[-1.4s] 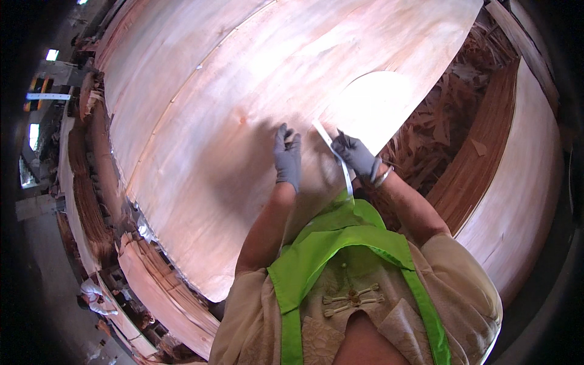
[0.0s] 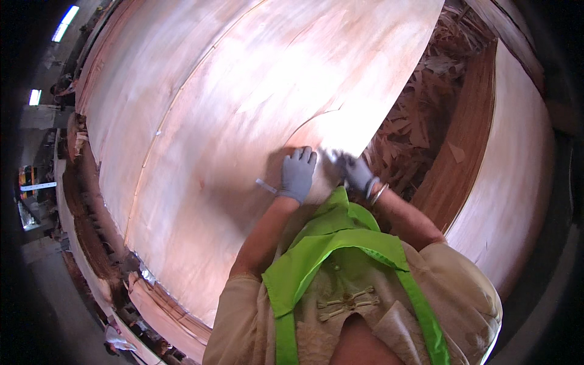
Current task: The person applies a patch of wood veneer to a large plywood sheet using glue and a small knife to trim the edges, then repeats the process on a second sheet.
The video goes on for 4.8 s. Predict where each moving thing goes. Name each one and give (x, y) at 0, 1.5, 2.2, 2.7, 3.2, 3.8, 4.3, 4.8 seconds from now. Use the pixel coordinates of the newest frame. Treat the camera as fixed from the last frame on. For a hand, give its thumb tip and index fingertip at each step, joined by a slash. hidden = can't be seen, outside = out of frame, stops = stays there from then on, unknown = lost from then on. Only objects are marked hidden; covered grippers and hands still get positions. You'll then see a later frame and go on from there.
small black knife: (339, 159) (319, 134) (318, 145) (264, 103) (289, 101) (314, 68) (246, 98) (83, 151)
white tape strip: (326, 155) (300, 146) (305, 139) hidden hidden hidden hidden hidden
left hand: (308, 165)/(314, 151) (297, 152)/(302, 139) (293, 144)/(294, 131) (249, 123)/(249, 109) (247, 123)/(250, 111) (239, 127)/(242, 110) (202, 221)/(186, 215) (159, 288)/(142, 288)
right hand: (336, 162)/(334, 156) (304, 138)/(306, 140) (306, 149)/(307, 154) (247, 108)/(250, 108) (279, 102)/(280, 102) (304, 76)/(311, 67) (245, 103)/(239, 104) (91, 166)/(87, 160)

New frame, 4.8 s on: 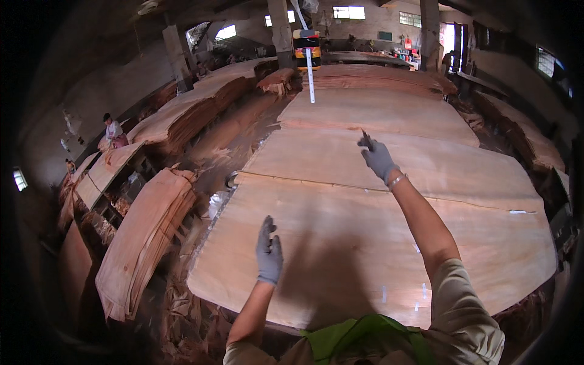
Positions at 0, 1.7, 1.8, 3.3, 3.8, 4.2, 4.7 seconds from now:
small black knife: (368, 141) (322, 151) (333, 148) (494, 258) (489, 271) (470, 276) (434, 253)
white tape strip: (311, 80) (292, 150) (300, 150) (487, 254) (490, 256) hidden hidden
left hand: (273, 240)/(269, 221) (305, 116)/(312, 118) (305, 117)/(310, 116) (475, 256)/(482, 250) (489, 260)/(489, 257) (451, 290)/(458, 280) (353, 360)/(358, 349)
right hand: (360, 152)/(359, 145) (323, 156)/(324, 156) (326, 157)/(327, 157) (490, 257)/(488, 258) (487, 266)/(483, 272) (464, 273)/(462, 275) (429, 257)/(431, 247)

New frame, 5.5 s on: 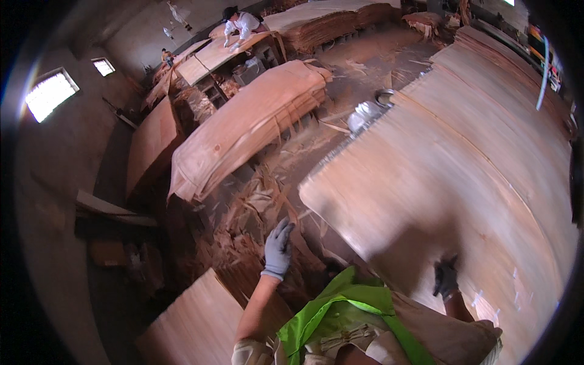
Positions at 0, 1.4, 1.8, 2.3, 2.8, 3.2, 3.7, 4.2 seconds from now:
small black knife: (446, 271) (386, 104) (400, 101) (401, 110) (394, 113) (398, 114) (402, 107) (407, 100)
large wood veneer sheet: (474, 210) (474, 210) (474, 210) (485, 202) (487, 214) (479, 212) (470, 254) (470, 230)
long bamboo stick: (488, 160) (488, 160) (488, 160) (496, 164) (495, 173) (489, 161) (442, 134) (399, 115)
left hand: (289, 241)/(295, 226) (298, 94)/(303, 92) (343, 77)/(348, 79) (427, 86)/(434, 81) (436, 91)/(439, 91) (442, 69)/(452, 74) (389, 127)/(392, 132) (388, 94)/(388, 99)
right hand: (442, 262)/(443, 264) (382, 103)/(379, 103) (399, 95)/(397, 96) (403, 107)/(400, 108) (397, 112)/(395, 111) (397, 108)/(394, 109) (393, 107)/(398, 110) (405, 97)/(405, 102)

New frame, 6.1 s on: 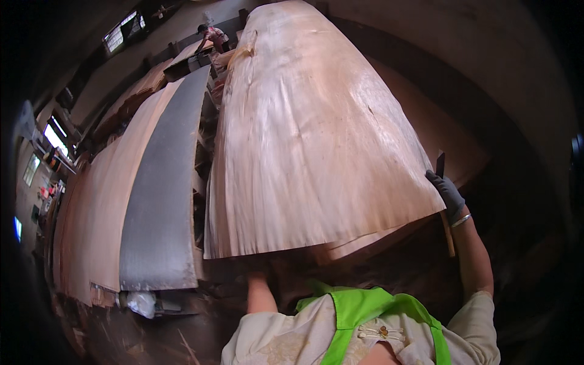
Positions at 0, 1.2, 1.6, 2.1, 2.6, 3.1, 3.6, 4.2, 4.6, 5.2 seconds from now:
small black knife: (440, 168) (449, 161) (456, 162) (451, 188) (449, 176) (443, 188) (450, 187) (453, 186) (462, 188) hidden
large wood veneer sheet: (306, 132) (350, 128) (368, 129) (352, 135) (354, 138) (347, 165) (356, 176) (381, 176) (386, 128) (341, 131)
long bamboo stick: (448, 235) (446, 151) hidden hidden hidden hidden hidden (460, 204) (458, 164) (446, 106)
left hand: (244, 245)/(249, 239) (283, 231)/(273, 228) (309, 234)/(302, 233) (310, 260)/(308, 258) (316, 255)/(315, 251) (309, 261)/(307, 260) (307, 264)/(303, 269) (310, 269)/(317, 276) (387, 225)/(373, 219) (391, 220)/(377, 217)
right hand: (428, 170)/(420, 178) (443, 164)/(445, 156) (451, 162)/(451, 159) (447, 191)/(447, 189) (444, 176)/(444, 176) (441, 186)/(441, 185) (445, 191)/(445, 188) (451, 189)/(453, 186) (464, 189)/(466, 185) (470, 204)/(470, 204)

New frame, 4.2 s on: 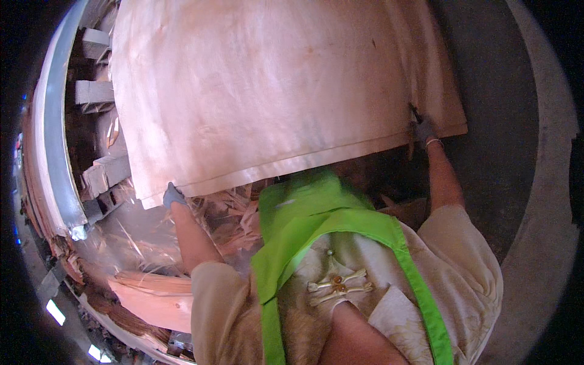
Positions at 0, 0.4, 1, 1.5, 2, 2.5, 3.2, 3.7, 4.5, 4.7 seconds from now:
small black knife: (416, 115) (421, 134) hidden hidden (295, 86) (203, 86) (149, 88) (182, 76) (153, 45) (176, 25)
large wood veneer sheet: (278, 59) outside outside stops
long bamboo stick: (412, 146) (437, 93) (464, 3) outside outside outside outside outside outside outside
left hand: (167, 182)/(176, 188) (240, 154)/(218, 144) (252, 145)/(238, 133) (242, 151)/(228, 134) (184, 252)/(178, 245) (125, 231)/(122, 225) (85, 157)/(88, 151) (105, 45)/(109, 34) outside outside
right hand: (410, 119)/(417, 114) (422, 138)/(431, 133) (420, 166)/(422, 163) (383, 158)/(377, 156) (284, 80)/(286, 99) (190, 88)/(197, 101) (144, 89)/(148, 101) (176, 70)/(185, 79) (154, 42)/(154, 50) (171, 29)/(174, 29)

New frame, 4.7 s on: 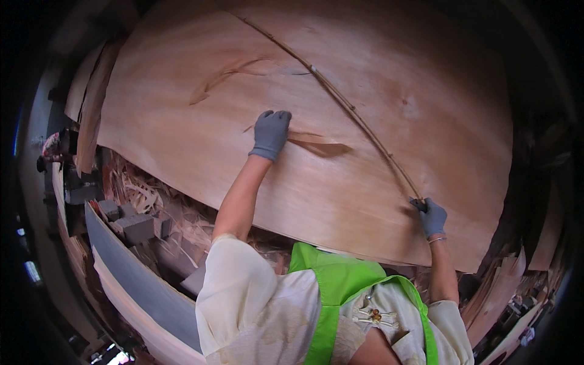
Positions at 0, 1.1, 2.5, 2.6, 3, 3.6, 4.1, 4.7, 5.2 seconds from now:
small black knife: (419, 203) (433, 213) (328, 68) (329, 68) (439, 154) (459, 211) (448, 191) (423, 320) outside
long bamboo stick: (348, 106) (338, 86) (346, 69) (346, 69) (355, 76) (378, 100) (383, 147) outside outside
bunch of thin veneer scraps: (294, 137) (242, 123) (188, 117) (180, 138) (209, 268) (276, 311) hidden hidden hidden
left hand: (282, 121)/(286, 117) (225, 137)/(228, 133) (177, 128)/(177, 126) (167, 155)/(166, 154) (213, 282)/(212, 283) (301, 305)/(291, 300) (397, 305)/(392, 300) (443, 343)/(438, 344) outside
right hand: (422, 208)/(426, 206) (436, 215)/(438, 214) (320, 76)/(318, 78) (321, 77)/(318, 78) (438, 159)/(440, 149) (459, 210)/(460, 211) (444, 193)/(445, 197) (408, 312)/(405, 304) outside

